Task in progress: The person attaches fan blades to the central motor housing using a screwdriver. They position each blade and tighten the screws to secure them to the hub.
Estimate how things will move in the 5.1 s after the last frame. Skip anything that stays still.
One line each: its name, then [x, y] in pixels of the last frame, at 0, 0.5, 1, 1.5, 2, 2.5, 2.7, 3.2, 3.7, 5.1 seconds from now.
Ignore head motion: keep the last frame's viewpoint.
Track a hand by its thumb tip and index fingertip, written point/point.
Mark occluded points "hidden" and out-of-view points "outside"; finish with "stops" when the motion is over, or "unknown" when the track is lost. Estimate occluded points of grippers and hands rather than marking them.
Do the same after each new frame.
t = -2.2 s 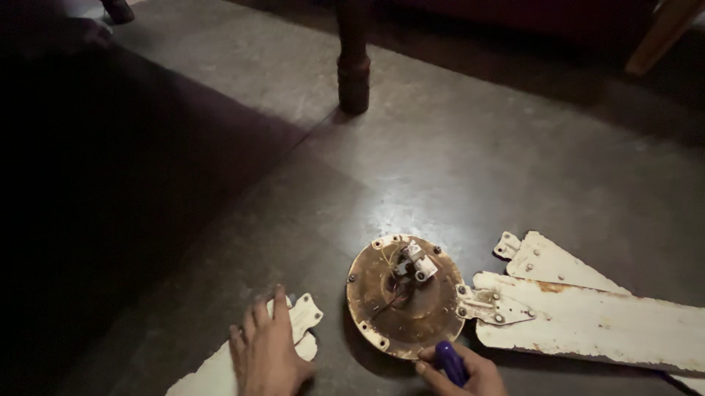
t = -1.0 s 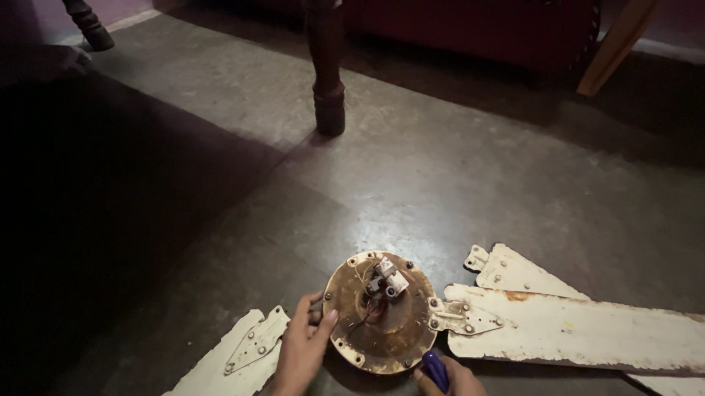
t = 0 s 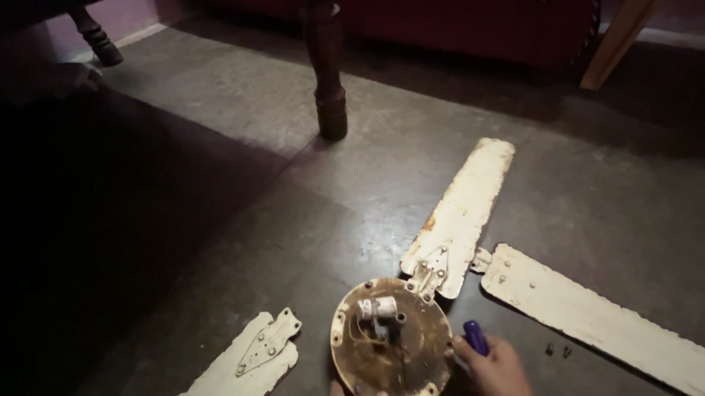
blue-handled screwdriver: [477, 341] [482, 340] [471, 338] [462, 345] [477, 330] [468, 331] [468, 332] [463, 337] [453, 354] [410, 388]
round fan motor housing with blade: [391, 339] [408, 360] [405, 357] [403, 358] [407, 357] [399, 358] [396, 357] stops
chipped cream fan blade: [237, 367] [237, 367] [232, 368] [222, 386] outside outside outside outside outside outside
left hand: [378, 372]/[352, 339] [340, 378]/[305, 334] [288, 378]/[242, 314] [291, 392]/[252, 323] [323, 395]/[285, 331] outside/[315, 349] outside/[314, 345] outside/[312, 340] outside/[330, 346] outside/[315, 333]
right hand: [455, 340]/[463, 356] [465, 343]/[482, 356] [453, 338]/[467, 327] [444, 348]/[455, 344] [455, 334]/[461, 325] [443, 331]/[448, 325] [444, 334]/[446, 324] [442, 341]/[440, 323] [421, 361]/[421, 341] [359, 393]/[356, 372]

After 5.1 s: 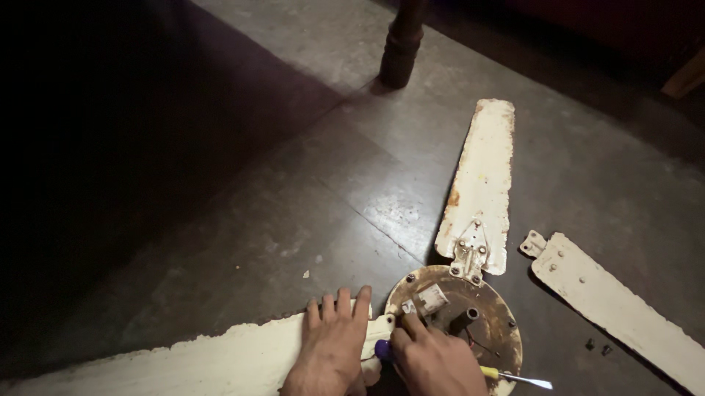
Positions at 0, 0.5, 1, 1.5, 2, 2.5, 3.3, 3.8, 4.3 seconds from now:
blue-handled screwdriver: [457, 366] [448, 363] [442, 362] [487, 317] [546, 349] [546, 366] [466, 342] [467, 341] [460, 351]
left hand: [364, 383]/[359, 290] [366, 378]/[359, 290] [352, 385]/[361, 290] outside/[362, 278] [387, 350]/[382, 331] [389, 349]/[388, 331] [389, 355]/[387, 341] [392, 356]/[390, 343] [393, 359]/[394, 341]
right hand: [400, 359]/[399, 337] [402, 361]/[400, 340] [387, 363]/[397, 353] [449, 324]/[445, 308] [604, 309]/[544, 307] [582, 325]/[546, 340] [479, 346]/[477, 325] [480, 350]/[476, 332] [463, 362]/[462, 332]

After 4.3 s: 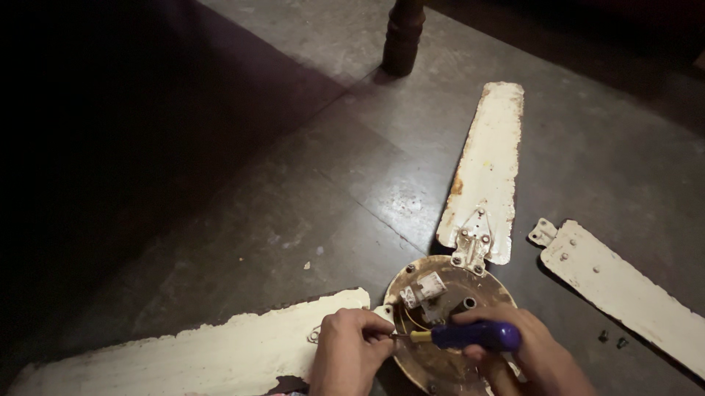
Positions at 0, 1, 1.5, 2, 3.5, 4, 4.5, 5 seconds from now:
blue-handled screwdriver: [459, 335] [400, 327] [392, 318] [408, 312] [392, 310] [410, 299] [415, 286] [409, 289]
left hand: [392, 344]/[393, 327] [389, 336]/[389, 333] [391, 341]/[392, 341] [388, 341]/[388, 332] [419, 376]/[389, 319] [422, 382]/[387, 311] [415, 368]/[395, 298] [400, 323]/[397, 309]
right hand: [463, 347]/[461, 317] [383, 352]/[397, 310] [387, 347]/[394, 302] [398, 338]/[387, 276] [390, 334]/[385, 312] [400, 321]/[392, 300] [401, 308]/[396, 277] [401, 309]/[397, 275]

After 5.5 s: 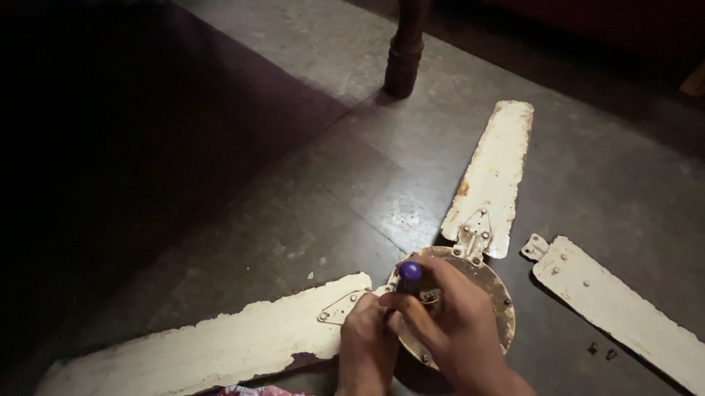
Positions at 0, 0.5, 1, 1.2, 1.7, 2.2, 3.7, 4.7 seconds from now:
blue-handled screwdriver: [408, 280] [406, 279] [417, 282] [411, 282] [393, 286] [391, 278] [389, 296] [398, 282]
right hand: [396, 301]/[401, 272] [393, 296]/[410, 272] [406, 300]/[398, 240] [391, 302]/[393, 280] [389, 309]/[383, 262] [392, 297]/[396, 252] [378, 322]/[375, 258] [388, 306]/[376, 265]

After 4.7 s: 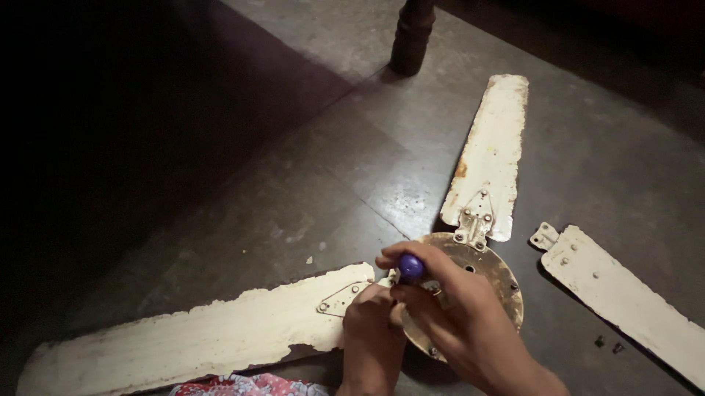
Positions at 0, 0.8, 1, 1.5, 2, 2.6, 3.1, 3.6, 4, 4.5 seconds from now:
blue-handled screwdriver: [409, 271] [405, 270] [407, 270] [406, 273] [419, 266] [422, 266] [422, 266] [433, 260] [400, 274] [388, 289]
left hand: [402, 304]/[403, 302] [399, 304]/[397, 302] [403, 307]/[403, 300] [398, 309]/[405, 299] [393, 297]/[396, 297] [393, 303]/[402, 296] [401, 304]/[402, 300] [396, 308]/[406, 292] [394, 296]/[399, 300] [406, 297]/[414, 292]
right hand: [397, 296]/[386, 252] [399, 297]/[390, 241] [400, 294]/[407, 255] [399, 300]/[387, 247] [399, 286]/[413, 241] [401, 287]/[408, 241] [394, 286]/[408, 257] [410, 280]/[416, 254] [400, 301]/[393, 237] [383, 314]/[376, 273]

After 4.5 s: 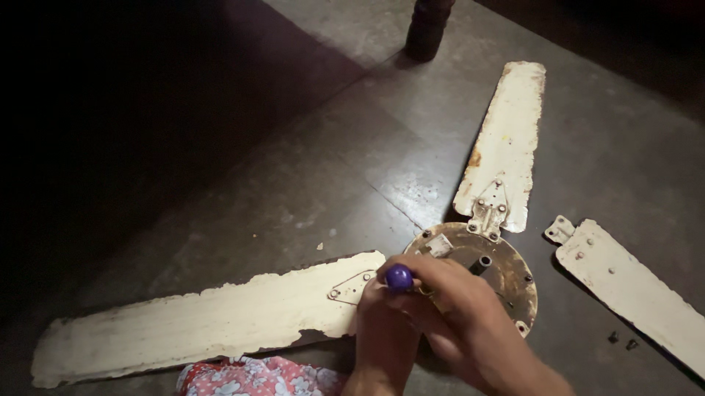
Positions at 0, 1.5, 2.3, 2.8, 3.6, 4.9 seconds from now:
blue-handled screwdriver: [400, 279] [437, 262] [416, 267] [433, 258] [430, 250] [433, 249]
left hand: [416, 288]/[424, 284] [413, 291]/[413, 290] [401, 294]/[408, 292] [411, 291]/[415, 286] stops
right hand: [394, 305]/[388, 263] [405, 270]/[424, 258] [399, 294]/[398, 238] [416, 280]/[419, 235] [420, 269]/[419, 239] [419, 271]/[409, 251]

